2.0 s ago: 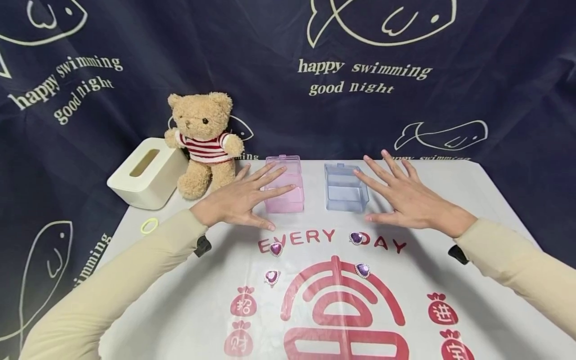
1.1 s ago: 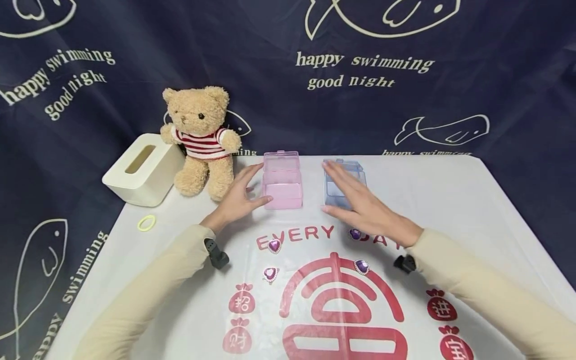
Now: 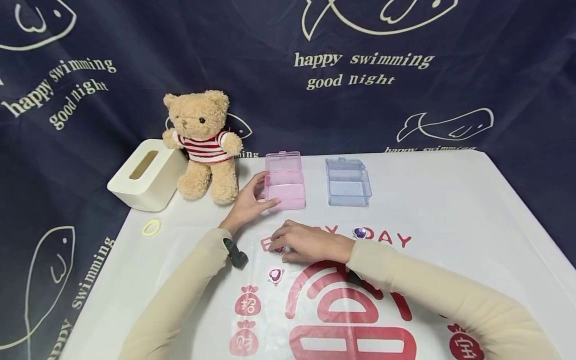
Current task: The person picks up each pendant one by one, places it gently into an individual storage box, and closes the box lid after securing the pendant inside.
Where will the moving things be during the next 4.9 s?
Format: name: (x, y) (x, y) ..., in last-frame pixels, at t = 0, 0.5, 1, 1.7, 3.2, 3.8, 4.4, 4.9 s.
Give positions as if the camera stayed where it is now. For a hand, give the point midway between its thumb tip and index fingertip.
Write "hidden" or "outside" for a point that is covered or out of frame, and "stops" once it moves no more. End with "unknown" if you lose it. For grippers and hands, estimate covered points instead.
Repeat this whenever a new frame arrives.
magenta heart pendant: (279, 247) (278, 248) (282, 244) (280, 191) (276, 194) stops
right hand: (280, 256) (280, 255) (283, 250) (280, 195) (281, 198) (281, 190) (276, 253) (278, 278)

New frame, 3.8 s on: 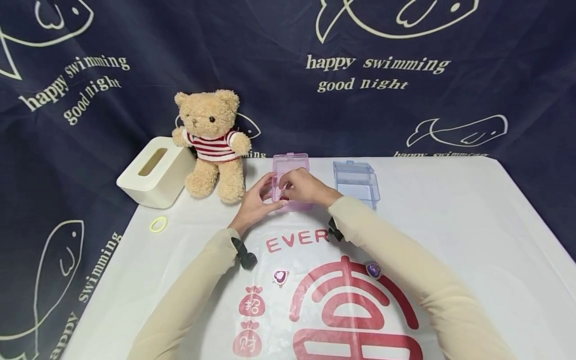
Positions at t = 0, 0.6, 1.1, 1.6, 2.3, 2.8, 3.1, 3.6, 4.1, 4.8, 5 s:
magenta heart pendant: (281, 277) (281, 277) (281, 274) (280, 276) (285, 220) (295, 184) (295, 185) (296, 192) (297, 193) (298, 195) (300, 197)
right hand: (288, 192) (282, 255) (284, 281) (281, 283) (289, 224) (300, 187) (300, 186) (303, 195) (302, 196) (303, 192) (307, 184)

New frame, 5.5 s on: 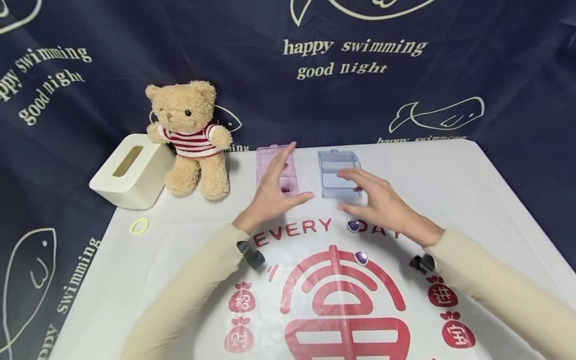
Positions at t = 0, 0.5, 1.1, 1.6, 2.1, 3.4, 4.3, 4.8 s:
purple heart pendant: (354, 226) (356, 225) (357, 223) (358, 210) (349, 173) (332, 179) stops
left hand: (308, 169) (340, 171) stops
right hand: (342, 191) (357, 222) (359, 228) (362, 212) (355, 174) (338, 180) (339, 176) (365, 194)

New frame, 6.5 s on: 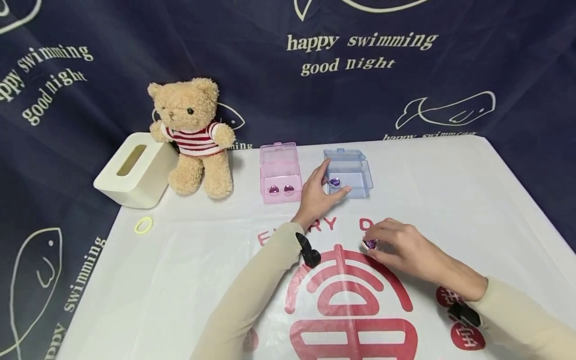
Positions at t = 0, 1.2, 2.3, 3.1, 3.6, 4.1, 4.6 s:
purple heart pendant: (370, 244) (350, 169) (349, 181) stops
right hand: (373, 249) (356, 170) (356, 183) (372, 137) (371, 149) (378, 131) (376, 146)

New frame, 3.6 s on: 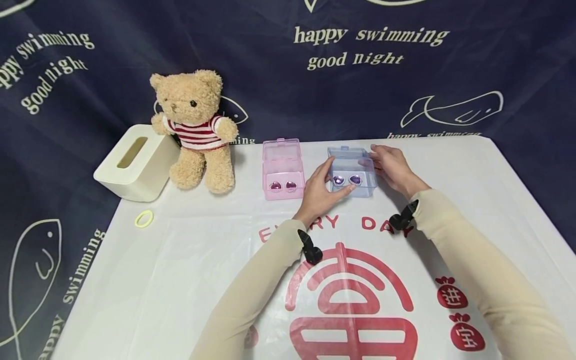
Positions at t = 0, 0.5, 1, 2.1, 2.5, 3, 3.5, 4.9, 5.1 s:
left hand: (349, 170) (349, 169) (348, 170) (346, 168) (347, 168) (346, 167) (313, 157) (278, 174) (278, 174)
right hand: (376, 147) (383, 128) (382, 144) (376, 167) (376, 167) (375, 167) (377, 149) (302, 130) (301, 133)

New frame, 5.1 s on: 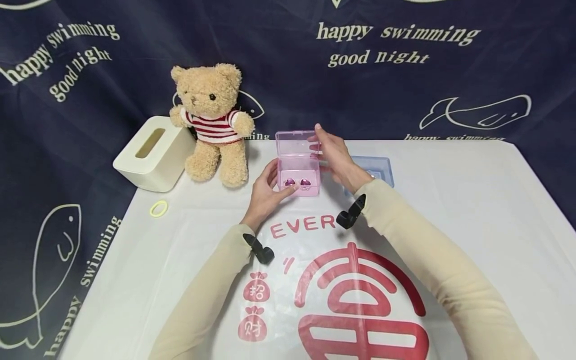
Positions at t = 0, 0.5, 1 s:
right hand: (318, 131) (315, 151) (314, 175)

